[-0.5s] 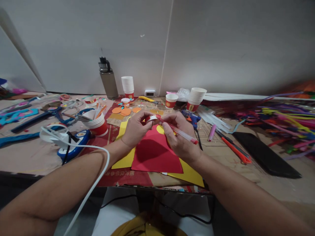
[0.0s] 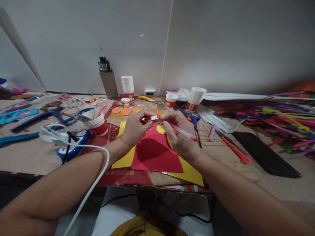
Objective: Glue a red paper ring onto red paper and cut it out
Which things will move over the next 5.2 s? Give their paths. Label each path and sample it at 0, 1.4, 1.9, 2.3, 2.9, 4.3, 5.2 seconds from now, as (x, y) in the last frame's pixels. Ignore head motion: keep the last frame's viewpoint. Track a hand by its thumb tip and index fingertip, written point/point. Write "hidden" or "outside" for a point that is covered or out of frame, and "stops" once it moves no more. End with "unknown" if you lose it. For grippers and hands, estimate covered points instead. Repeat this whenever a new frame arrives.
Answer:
right hand: (164, 121)/(164, 121) (165, 121)/(162, 121) (165, 121)/(162, 121) (164, 121)/(161, 121) (165, 122)/(163, 124) (164, 122)/(161, 124) (161, 124)/(159, 126)

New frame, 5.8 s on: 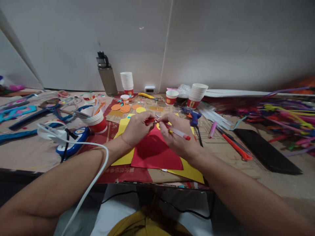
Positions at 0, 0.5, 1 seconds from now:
right hand: (161, 122)/(159, 125) (163, 119)/(160, 119) (170, 116)/(166, 110)

